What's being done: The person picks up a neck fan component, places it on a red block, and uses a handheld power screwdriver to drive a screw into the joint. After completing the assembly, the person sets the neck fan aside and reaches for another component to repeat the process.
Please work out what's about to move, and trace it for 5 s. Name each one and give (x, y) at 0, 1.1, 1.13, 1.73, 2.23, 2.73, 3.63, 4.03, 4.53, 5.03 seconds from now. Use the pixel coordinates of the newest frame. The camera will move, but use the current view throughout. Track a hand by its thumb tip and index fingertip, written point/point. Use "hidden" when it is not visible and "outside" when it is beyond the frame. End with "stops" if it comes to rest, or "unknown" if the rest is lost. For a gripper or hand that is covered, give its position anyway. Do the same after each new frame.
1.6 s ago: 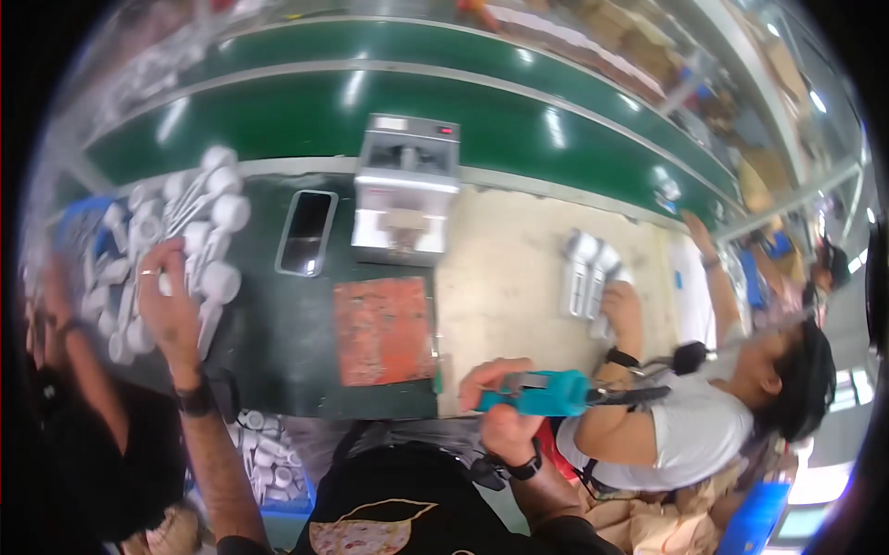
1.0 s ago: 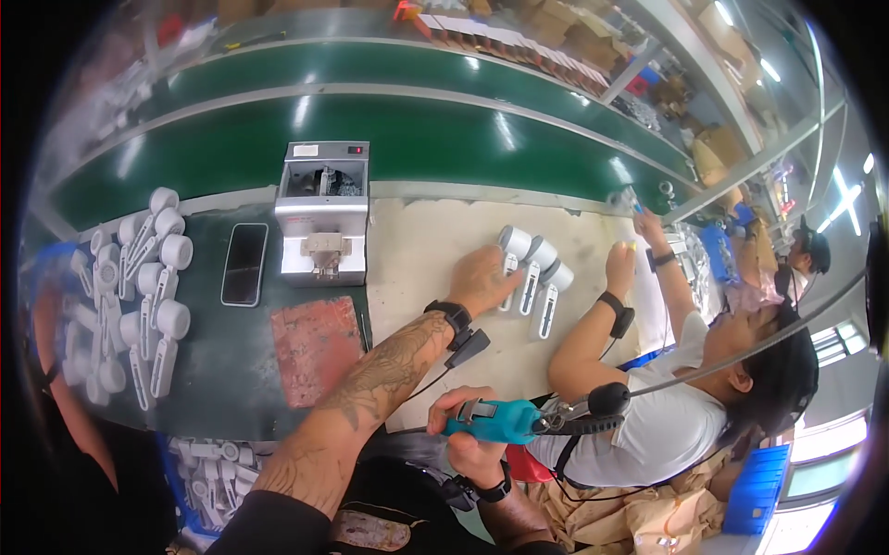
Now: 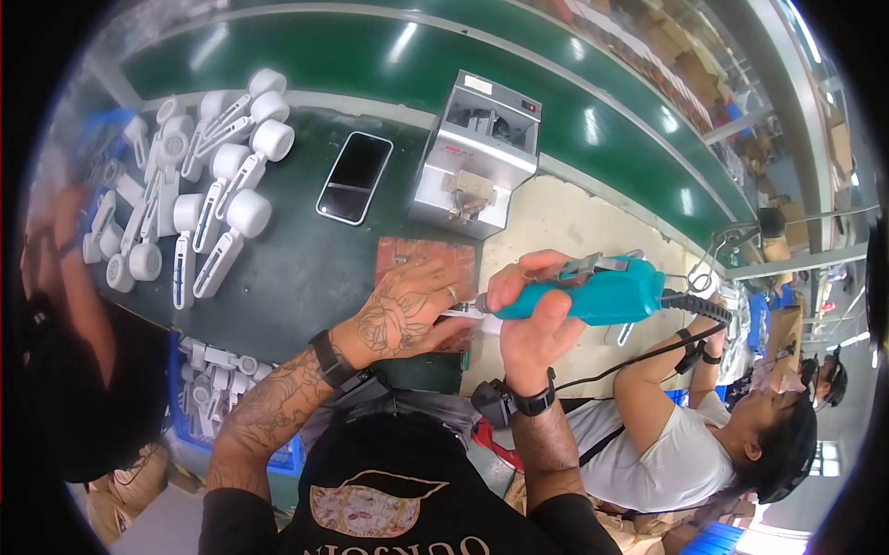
teal power screwdriver: (586, 296) (585, 293) (587, 292) (552, 157) (579, 233) (563, 238) (554, 187) (572, 271) (569, 276) (623, 348)
white neck fan component: (475, 315) (479, 314) (479, 313) (445, 292) (461, 286) (459, 286) (451, 290) (457, 293) (453, 290) (138, 151)
left hand: (462, 324)/(466, 296) (466, 320)/(466, 294) (467, 319)/(467, 293) (458, 307)/(466, 261) (459, 303)/(466, 264) (459, 303)/(463, 266) (452, 299)/(465, 259) (453, 297)/(466, 257) (456, 306)/(466, 272) (140, 193)/(127, 181)
right hand: (562, 308)/(528, 256) (557, 307)/(523, 255) (559, 305)/(523, 252) (513, 145)/(497, 147) (546, 227)/(520, 209) (522, 237)/(504, 236) (522, 183)/(502, 182) (534, 269)/(514, 247) (542, 280)/(526, 269) (627, 361)/(593, 320)

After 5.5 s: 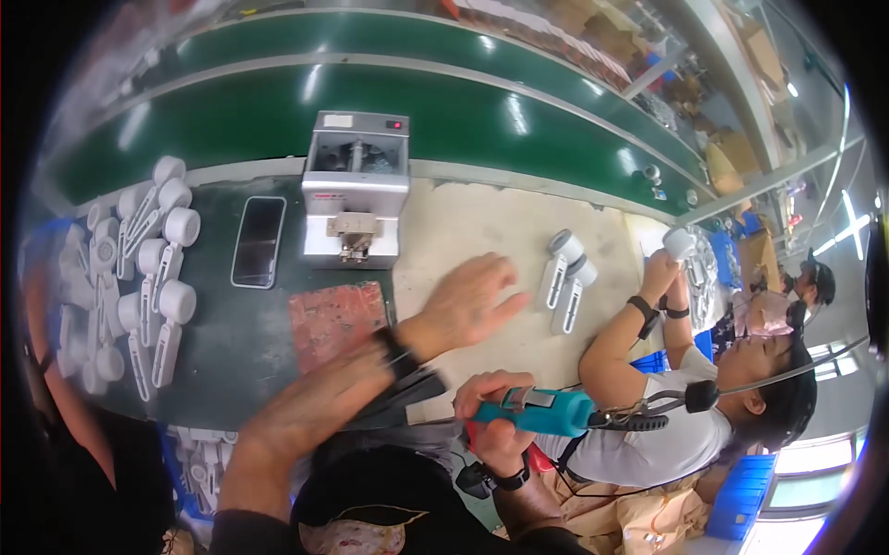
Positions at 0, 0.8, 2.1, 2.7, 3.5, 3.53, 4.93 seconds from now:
teal power screwdriver: (536, 411) (552, 343) (436, 254) (437, 259) (450, 275) (449, 286) (493, 321)
white neck fan component: (560, 262) (387, 321) (372, 325) (370, 325) (372, 324) (372, 323) (98, 281)
left hand: (516, 299)/(505, 278) (383, 336)/(375, 309) (372, 344)/(368, 305) (373, 344)/(367, 301) (367, 338)/(366, 293) (367, 336)/(366, 292) (128, 278)/(109, 266)
right hand: (500, 434)/(486, 380) (574, 353)/(519, 310) (389, 271)/(388, 243) (392, 267)/(390, 265) (401, 276)/(392, 253) (407, 300)/(397, 267) (469, 326)/(460, 294)

